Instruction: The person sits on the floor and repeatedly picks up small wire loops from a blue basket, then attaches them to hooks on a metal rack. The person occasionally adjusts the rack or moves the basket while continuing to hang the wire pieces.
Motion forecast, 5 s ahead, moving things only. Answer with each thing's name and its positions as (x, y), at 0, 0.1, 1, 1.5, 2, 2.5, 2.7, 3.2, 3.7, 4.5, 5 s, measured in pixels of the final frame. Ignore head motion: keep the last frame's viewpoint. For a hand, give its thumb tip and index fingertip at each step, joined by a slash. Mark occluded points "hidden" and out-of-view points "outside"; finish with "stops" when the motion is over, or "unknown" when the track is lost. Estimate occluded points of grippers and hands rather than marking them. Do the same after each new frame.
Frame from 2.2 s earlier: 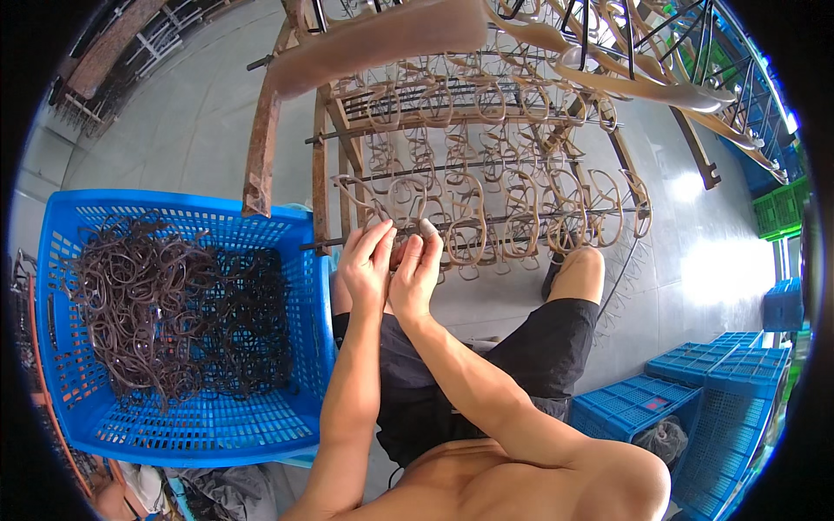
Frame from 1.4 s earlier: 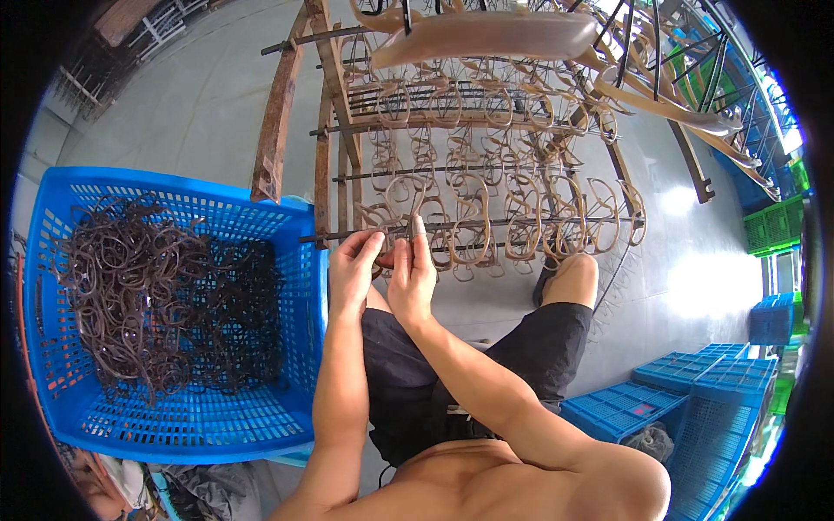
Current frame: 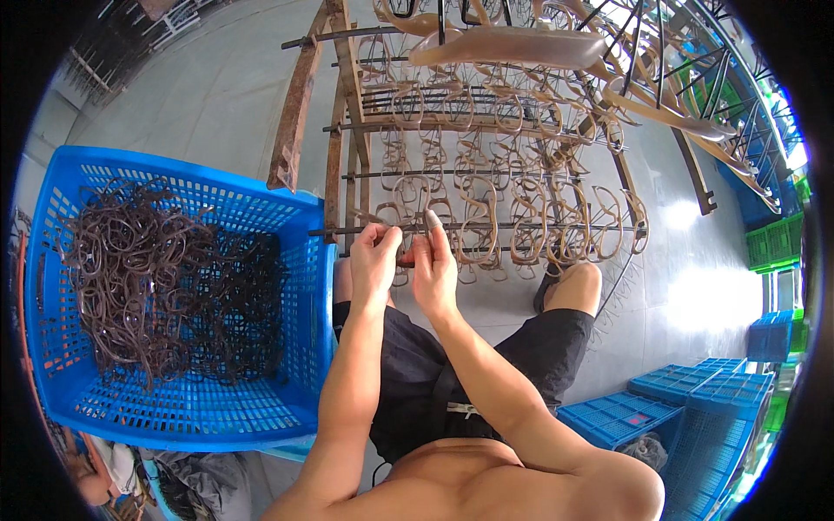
black metal rod with wire hooks: (485, 227) (485, 227) (495, 225) (527, 160) (503, 101) (507, 85) stops
black metal rod with wire hooks: (616, 284) (616, 284) (616, 284) (616, 284) (616, 284) (616, 284) (622, 292) (639, 294) (693, 408) (571, 291) (501, 229)
brown eyeglass frame: (414, 221) (416, 220) (381, 223) (355, 153) hidden hidden hidden hidden hidden hidden hidden
brown eyeglass frame: (374, 221) (375, 220) (293, 207) (195, 142) hidden hidden hidden (477, 312) (570, 365) (431, 329) (445, 311)
left hand: (396, 224)/(397, 235) (395, 225)/(397, 231) (323, 236)/(315, 219) (261, 163)/(240, 142) (280, 110)/(263, 106) (208, 237)/(202, 236) (304, 357)/(296, 354) (475, 294)/(470, 286) (628, 309)/(625, 319) (408, 234)/(425, 242) (372, 234)/(384, 231)
right hand: (416, 241)/(429, 214) (412, 247)/(431, 214) (647, 230)/(652, 221) (701, 219)/(705, 203) (668, 135)/(667, 125) (623, 330)/(612, 336) (559, 351)/(549, 364) (586, 338)/(572, 346) (632, 497)/(616, 508) (711, 324)/(716, 317) (629, 242)/(629, 237)

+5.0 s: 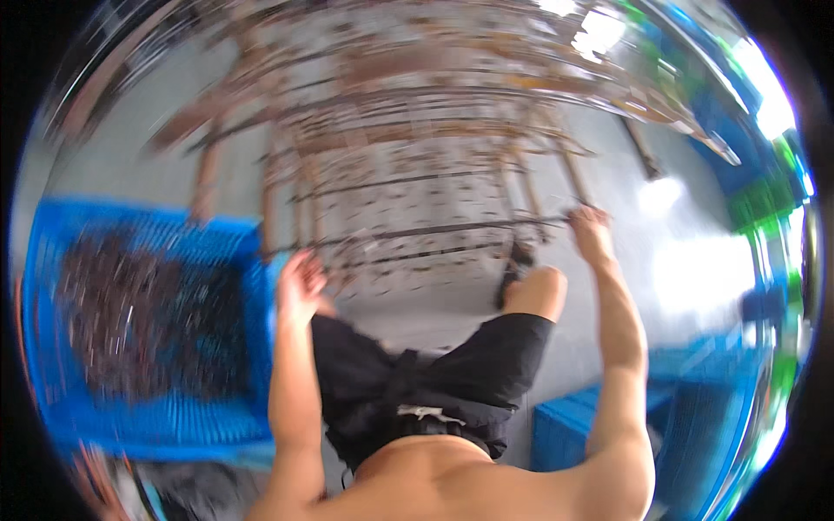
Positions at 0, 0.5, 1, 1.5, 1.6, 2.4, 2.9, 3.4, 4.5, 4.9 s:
brown eyeglass frame: (359, 321) (372, 298) (415, 286) (555, 244) (578, 236) (566, 200) (562, 194) (559, 198) (562, 196) (580, 217)
brown eyeglass frame: hidden hidden hidden hidden hidden (209, 319) (230, 309) (219, 316) (228, 309) (352, 322)
brown eyeglass frame: hidden hidden hidden hidden hidden hidden hidden hidden (228, 309) (343, 311)
left hand: (301, 253)/(312, 249) (338, 321)/(333, 294) (415, 336)/(410, 332) (235, 319)/(224, 327) (240, 316)/(221, 325) (218, 338)/(217, 339) (235, 334)/(234, 333) (211, 330)/(209, 328) (222, 332)/(221, 318) (323, 334)/(324, 318)
right hand: (573, 224)/(573, 219) (558, 217)/(560, 207) (434, 311)/(433, 289) (568, 256)/(558, 253) (593, 256)/(585, 250) (584, 209)/(577, 208) (577, 205)/(571, 201) (571, 207)/(565, 201) (572, 200)/(571, 194) (570, 207)/(588, 207)

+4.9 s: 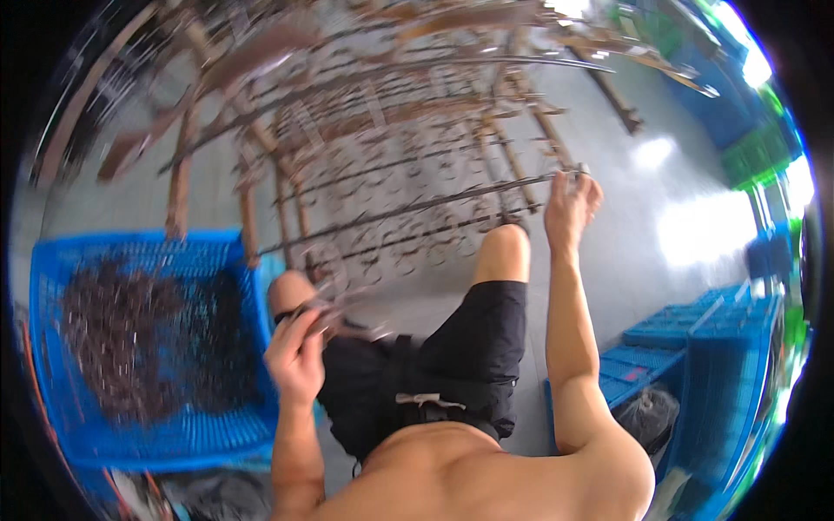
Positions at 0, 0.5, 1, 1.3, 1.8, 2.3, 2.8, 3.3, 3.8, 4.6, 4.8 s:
brown eyeglass frame: (573, 182) (559, 169) stops
brown eyeglass frame: (341, 313) (408, 309) (538, 189) (518, 169) (515, 168) (514, 172) (513, 172) (515, 171) (513, 171) (522, 170) (522, 179)
brown eyeglass frame: (332, 302) (378, 284) (392, 290) (413, 291) (405, 307) (408, 298) (420, 300) (419, 302) (418, 302) (419, 286) (417, 260)
left hand: (314, 327)/(313, 311) (370, 316)/(378, 290) (366, 311)/(377, 299) (390, 312)/(394, 301) (386, 312)/(383, 317) (388, 306)/(385, 311) (400, 307)/(397, 311) (399, 309)/(396, 313) (398, 310)/(395, 314) (402, 295)/(398, 301) (406, 287)/(399, 288)
right hand: (561, 173)/(581, 172) (454, 267)/(411, 293) (555, 196)/(549, 191) (539, 170)/(529, 170) (530, 172)/(522, 170) (530, 177)/(523, 173) (532, 177)/(524, 176) (536, 179)/(527, 178) (529, 180)/(522, 172) (531, 187)/(540, 180) (442, 285)/(442, 266)

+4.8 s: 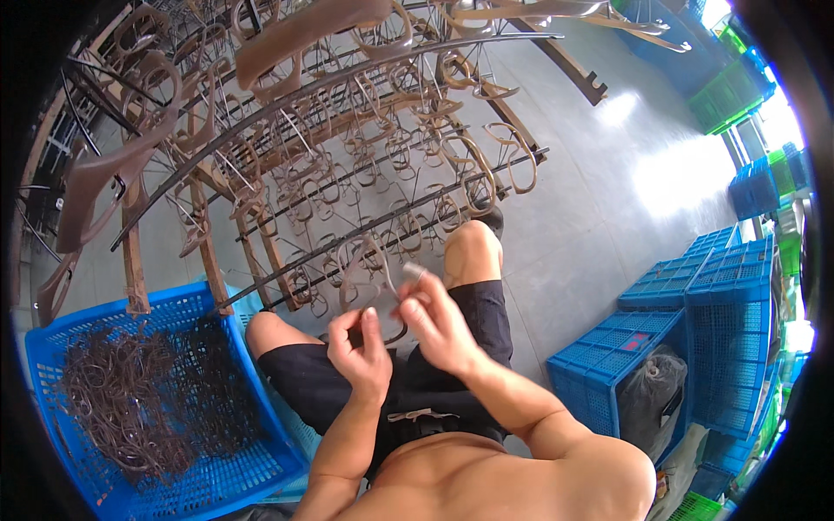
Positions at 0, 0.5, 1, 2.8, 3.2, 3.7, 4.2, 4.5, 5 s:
brown eyeglass frame: (371, 287) (411, 184) (408, 183) (426, 193) stops
brown eyeglass frame: hidden (390, 325) (380, 325) (360, 203) (360, 206) (366, 210) (366, 221) stops
bunch of brown eyeglass frames: hidden hidden hidden hidden (220, 367) (261, 359) (280, 343) (288, 349) (278, 347)
brown eyeglass frame: hidden hidden hidden hidden hidden hidden (286, 345) (317, 237) (310, 249)
left hand: (369, 313)/(363, 315) (379, 344)/(364, 314) (396, 357)/(386, 346) (231, 368)/(226, 372) (202, 363)/(206, 359) (229, 359)/(235, 349) (259, 346)/(261, 333) (257, 345)/(266, 336) (242, 343)/(258, 330)
right hand: (404, 305)/(402, 284) (439, 187)/(431, 183) (427, 187)/(420, 182) (363, 218)/(366, 203) (369, 214)/(370, 200) (372, 222)/(384, 205) (317, 311)/(314, 308) (338, 241)/(337, 227) (329, 237)/(321, 238)

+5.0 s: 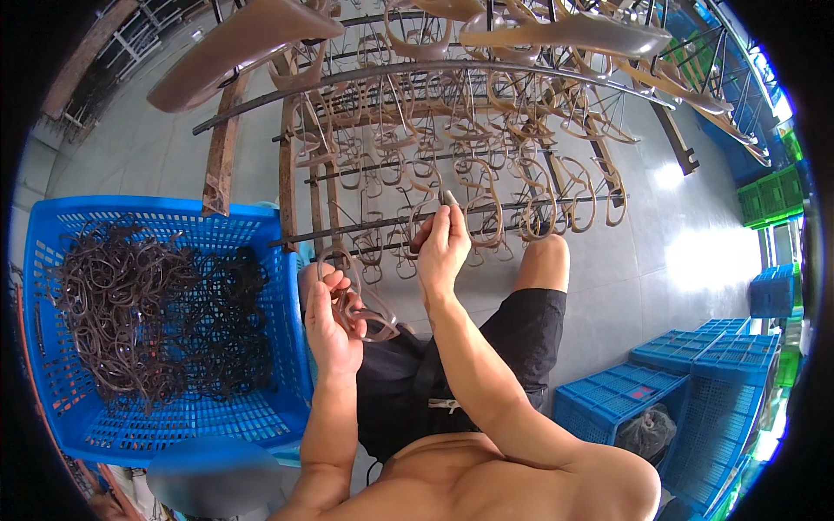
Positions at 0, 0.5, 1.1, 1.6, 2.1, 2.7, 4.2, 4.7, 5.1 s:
bunch of brown eyeglass frames: (357, 300) (351, 302) (354, 303) (350, 293) (344, 278) (306, 312) (327, 245) (237, 280) (279, 318)
brown eyeglass frame: hidden hidden hidden hidden hidden (369, 303) (359, 213) (371, 227) hidden
left hand: (317, 284)/(338, 275) (313, 288)/(337, 293) (320, 289)/(340, 294) (318, 283)/(334, 287) (333, 294)/(347, 287) (292, 293)/(300, 296) (338, 230)/(349, 235) (267, 276)/(266, 263) (277, 316)/(268, 291)
right hand: (443, 206)/(431, 205) (441, 213)/(436, 203) (437, 210)/(429, 204) (433, 214)/(430, 210) (363, 279)/(367, 273) (370, 289)/(362, 283) (364, 224)/(371, 204) (376, 240)/(380, 223) (387, 289)/(395, 288)

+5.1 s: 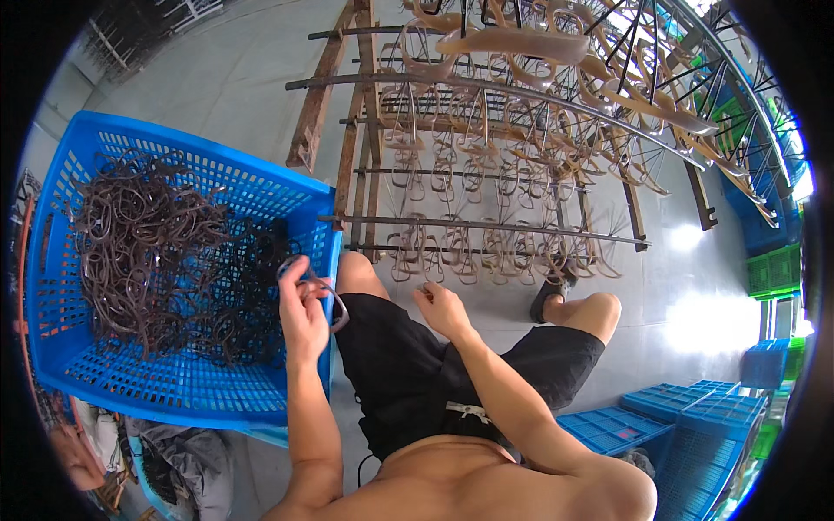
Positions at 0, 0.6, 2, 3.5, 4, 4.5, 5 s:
bunch of brown eyeglass frames: (315, 292) (530, 276) (623, 225) (628, 230) stops
bunch of brown eyeglass frames: hidden hidden (497, 328) (570, 268) (543, 260) (528, 288) (515, 289)
left hand: (313, 290)/(312, 263) (287, 243)/(266, 250) (471, 337)/(479, 334) (560, 286)/(560, 291) (531, 283)/(530, 293) (512, 304)/(514, 314) (502, 304)/(504, 293)
right hand: (421, 289)/(425, 289) (552, 282)/(544, 286) (639, 232)/(633, 235) (628, 245)/(627, 237) (612, 269)/(603, 266) (603, 231)/(595, 224) (592, 228)/(587, 222)

